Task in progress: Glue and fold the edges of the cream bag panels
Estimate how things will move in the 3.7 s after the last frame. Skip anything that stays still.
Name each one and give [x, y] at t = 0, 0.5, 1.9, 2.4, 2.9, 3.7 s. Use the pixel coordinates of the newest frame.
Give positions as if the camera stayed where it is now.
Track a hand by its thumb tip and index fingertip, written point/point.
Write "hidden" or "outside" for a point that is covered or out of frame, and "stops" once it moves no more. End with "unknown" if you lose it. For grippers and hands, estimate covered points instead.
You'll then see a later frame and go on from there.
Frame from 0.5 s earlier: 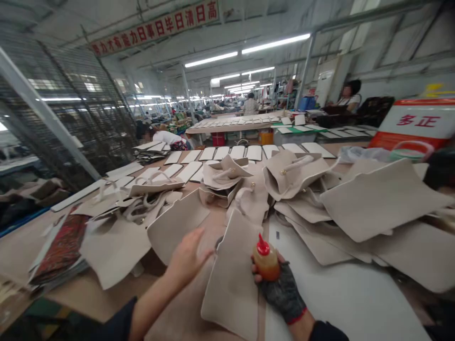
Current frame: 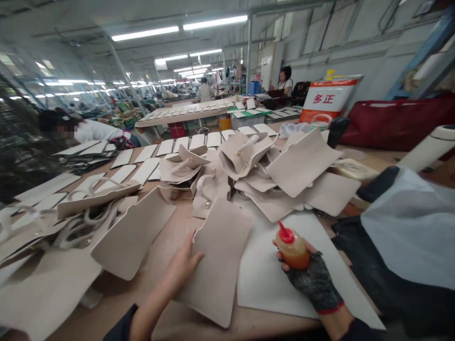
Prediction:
glue bottle with red nozzle: [292, 249] [315, 257] [282, 243] [284, 242] [280, 253] [276, 276]
left hand: [198, 254]/[197, 236] [240, 256]/[236, 255] [235, 248]/[240, 248] stops
right hand: [300, 241]/[285, 241] [328, 257]/[320, 249] [296, 257]/[298, 240] [295, 263]/[295, 244] [289, 251]/[291, 242] [285, 267]/[286, 259]

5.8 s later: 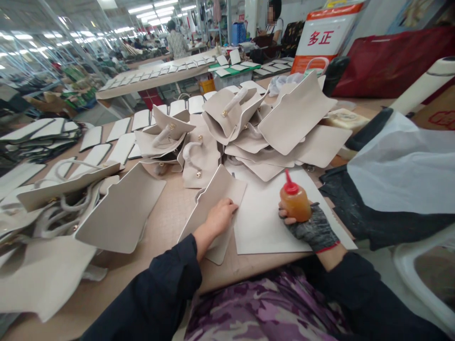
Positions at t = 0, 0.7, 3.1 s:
cream bag panel with handles: [122, 211] [122, 211] [158, 202]
left hand: [232, 215]/[238, 213] [225, 231]/[236, 221] [125, 203]/[134, 203]

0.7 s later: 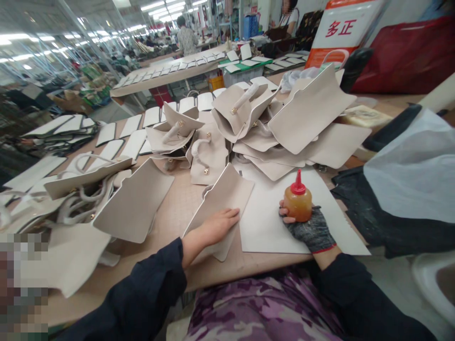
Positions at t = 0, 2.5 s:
cream bag panel with handles: [135, 202] [166, 196]
left hand: [230, 228]/[242, 218] [138, 195]/[146, 196]

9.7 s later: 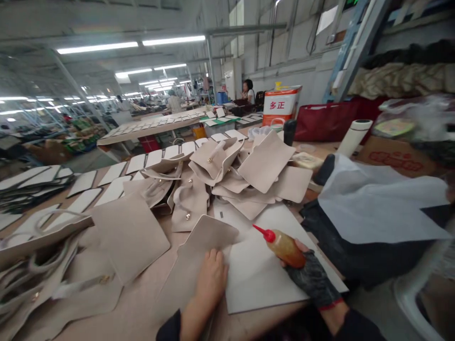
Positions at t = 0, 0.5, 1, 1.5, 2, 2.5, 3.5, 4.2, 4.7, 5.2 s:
glue bottle with red nozzle: [286, 248] [275, 251] [280, 249] [273, 243] [272, 235] [272, 236] [271, 263] [268, 290] [281, 279] [287, 250]
cream bag panel with handles: [193, 270] [201, 247] [207, 263] [208, 267] [209, 261] [209, 261] [211, 258] [212, 258] [213, 257] [213, 261]
left hand: [222, 265]/[224, 264] [217, 261]/[223, 256] [229, 249]/[236, 247] [234, 243]/[236, 239] [235, 243]/[237, 239] [235, 243]/[237, 239] [236, 243]/[238, 238] [236, 243]/[238, 238] [234, 248]/[239, 245] [234, 266]/[243, 248]
right hand: [361, 289]/[320, 272] [280, 240]/[276, 239] [292, 245]/[286, 242] [280, 237]/[280, 229] [283, 246]/[283, 232] [275, 229]/[274, 225] [276, 255]/[280, 248] [274, 278]/[275, 268] [288, 262]/[282, 261] [295, 249]/[280, 243]

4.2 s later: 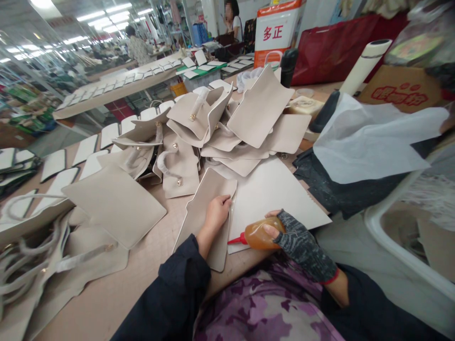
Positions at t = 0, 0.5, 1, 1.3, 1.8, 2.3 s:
glue bottle with red nozzle: [262, 235] [274, 224] [279, 199] [275, 198] [277, 195] [278, 193]
cream bag panel with handles: [208, 216] [208, 216] [209, 219] [209, 218] [200, 226] [194, 243]
left hand: [230, 200]/[232, 196] [228, 205]/[232, 201] [229, 219]/[237, 204] [228, 210]/[234, 194] [188, 210]/[189, 204] [170, 230]/[170, 221]
right hand: [267, 225]/[268, 216] [280, 210]/[275, 209] [287, 197]/[273, 194] [281, 195]/[269, 194] unknown

